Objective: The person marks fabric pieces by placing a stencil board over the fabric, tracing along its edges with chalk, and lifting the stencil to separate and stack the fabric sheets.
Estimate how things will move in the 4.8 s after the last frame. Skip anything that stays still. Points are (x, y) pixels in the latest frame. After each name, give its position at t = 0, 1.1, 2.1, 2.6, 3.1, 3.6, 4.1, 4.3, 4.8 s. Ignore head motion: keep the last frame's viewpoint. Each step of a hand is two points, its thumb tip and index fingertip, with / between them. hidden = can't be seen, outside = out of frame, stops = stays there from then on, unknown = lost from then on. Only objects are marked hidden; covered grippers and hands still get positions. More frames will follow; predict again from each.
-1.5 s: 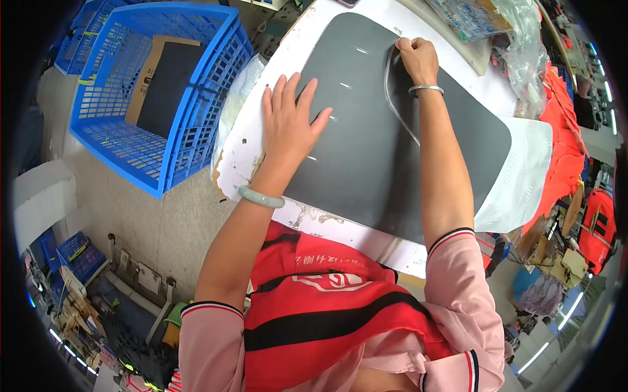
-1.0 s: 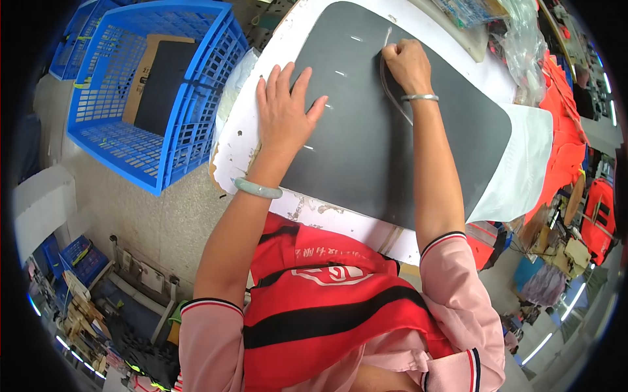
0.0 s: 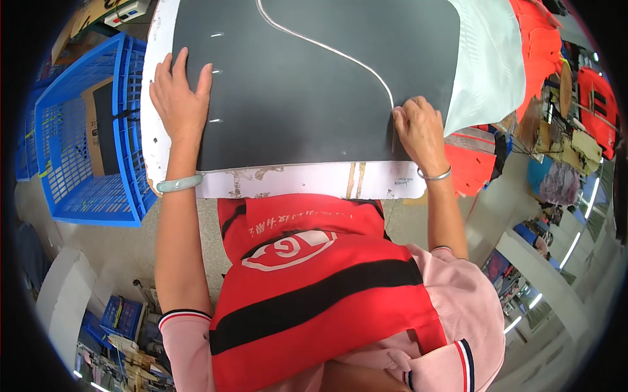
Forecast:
dark gray stencil board with curved slot: (314, 59) (314, 59) (302, 55) (363, 48) (396, 31) (396, 25) (397, 22) (402, 21) (404, 26)
round pink tailor's chalk: (395, 111) (387, 176) stops
pale green patterned fabric sheet: hidden hidden (310, 158) (270, 85) (299, 83) (302, 80) (303, 78) (311, 73) (308, 79)
left hand: (207, 67)/(184, 49) (209, 68)/(184, 50) (160, 49)/(151, 34) unknown
right hand: (399, 111)/(406, 114) (396, 177)/(401, 184) (450, 135)/(463, 128) (215, 153)/(216, 139) (206, 131)/(212, 121) (207, 135)/(215, 131) (212, 130)/(217, 124) (208, 128)/(215, 125) (205, 118)/(214, 117)

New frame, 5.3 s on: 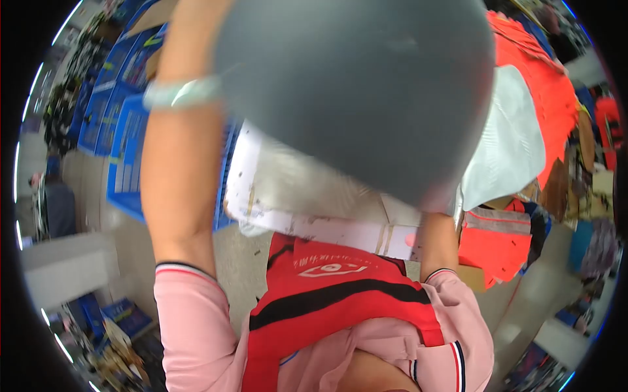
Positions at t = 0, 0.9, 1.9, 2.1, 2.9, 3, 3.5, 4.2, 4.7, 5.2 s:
dark gray stencil board with curved slot: (368, 78) (349, 152) (353, 149) (360, 149) (376, 156) (375, 154) (371, 151) (364, 152) stops
pale green patterned fabric sheet: (404, 206) (486, 133) (501, 130) stops
left hand: outside (256, 144)/(250, 133) (258, 145)/(250, 132) (262, 147)/(254, 132) (268, 147)/(259, 133) (268, 145)/(260, 132) (269, 139)/(262, 127) stops
right hand: (447, 134)/(444, 136) (548, 156)/(554, 163) (459, 182)/(460, 185) (464, 182)/(465, 184) (471, 190)/(466, 194) (470, 189)/(465, 193) (465, 187)/(461, 191) (460, 187)/(462, 195) (463, 185)/(464, 192) (464, 178)/(465, 184)

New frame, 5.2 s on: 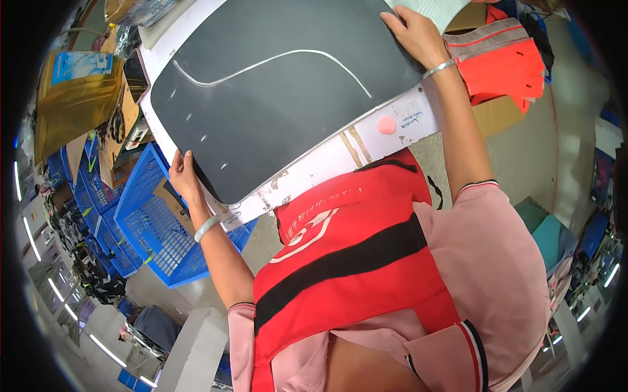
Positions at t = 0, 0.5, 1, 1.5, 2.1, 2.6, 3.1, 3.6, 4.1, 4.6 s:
round pink tailor's chalk: (387, 125) (387, 125) (387, 125) (387, 125) (384, 130) (255, 60) (178, 57) (187, 70) (245, 70) (336, 65)
left hand: (188, 151)/(178, 151) (188, 151)/(178, 151) (194, 145)/(178, 150) (199, 141)/(178, 150) stops
right hand: (384, 17)/(396, 22) (385, 20)/(395, 25) (385, 22)/(395, 26) (402, 48)/(414, 49) (382, 129)/(390, 116) (242, 63)/(263, 59) (170, 62)/(182, 52) (177, 70)/(189, 61) (240, 69)/(245, 63) (335, 64)/(344, 61)

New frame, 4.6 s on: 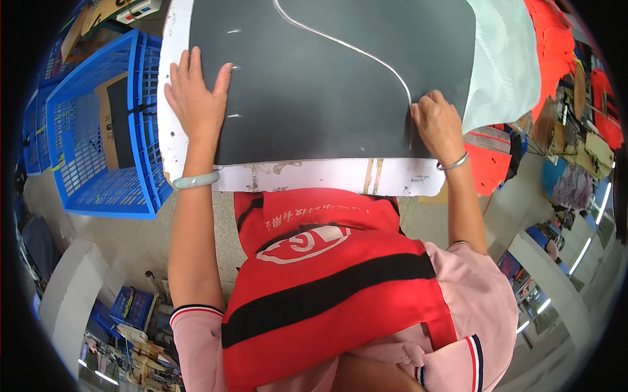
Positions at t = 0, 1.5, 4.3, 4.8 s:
dark gray stencil board with curved slot: (334, 54) (331, 61) outside (312, 45)
round pink tailor's chalk: (413, 107) (406, 174) stops
pale green patterned fabric sheet: hidden hidden (398, 143) (513, 60)
left hand: (228, 66)/(197, 48) (225, 67)/(187, 57) unknown
right hand: (416, 107)/(423, 111) (461, 146)/(467, 142) (464, 60)/(457, 57) (559, 93)/(554, 88)

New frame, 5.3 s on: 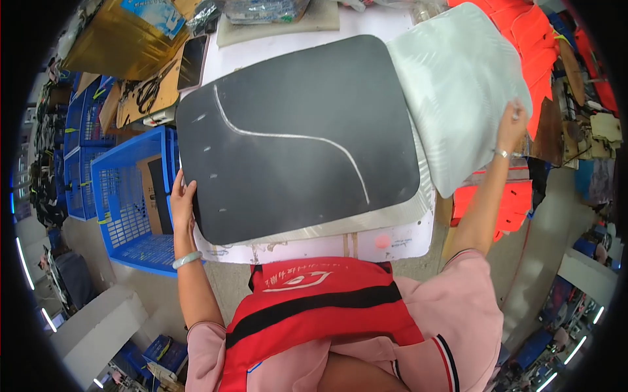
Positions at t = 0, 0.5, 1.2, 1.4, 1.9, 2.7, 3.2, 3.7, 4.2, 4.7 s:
dark gray stencil board with curved slot: (296, 142) (297, 141) (322, 142) (322, 141) (318, 141) (320, 144) (315, 142) (314, 152) (318, 145) (310, 144)
left hand: (195, 183)/(185, 170) (193, 182)/(184, 169) (206, 180)/(196, 170) (206, 181)/(196, 171) (206, 179)/(197, 170) (207, 177)/(199, 168) (207, 171)/(199, 163) (214, 171)/(199, 168) stops
right hand: (508, 102)/(516, 100) (408, 128)/(414, 127) (438, 158)/(438, 163) (439, 151)/(441, 156) (435, 148)/(436, 153) (435, 145)/(435, 151) (428, 149)/(437, 148) (427, 154)/(435, 156) stops

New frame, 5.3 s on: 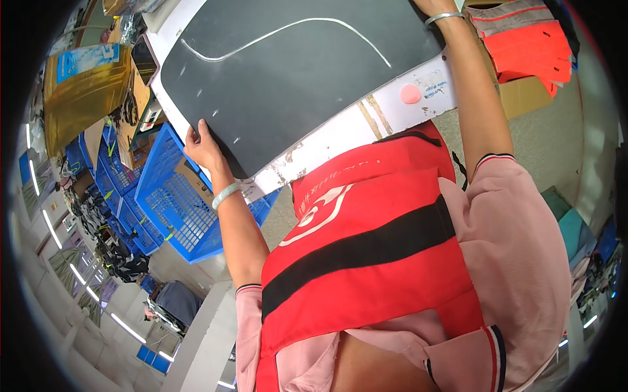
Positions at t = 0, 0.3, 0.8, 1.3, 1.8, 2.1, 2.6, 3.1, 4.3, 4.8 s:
round pink tailor's chalk: (410, 94) (410, 94) (410, 94) (410, 94) (410, 94) (409, 94) (411, 99) (390, 34) (189, 35) (204, 54)
left hand: (200, 121)/(191, 129) (201, 121)/(192, 128) (201, 120)/(193, 127) (201, 120)/(191, 127) (202, 119)/(193, 128) (206, 115)/(186, 126) (216, 109)/(192, 109) stops
right hand: outside outside outside outside outside (415, 93)/(423, 80) (407, 97)/(417, 90) (380, 32)/(403, 36) (178, 38)/(189, 30) (195, 58)/(204, 49)

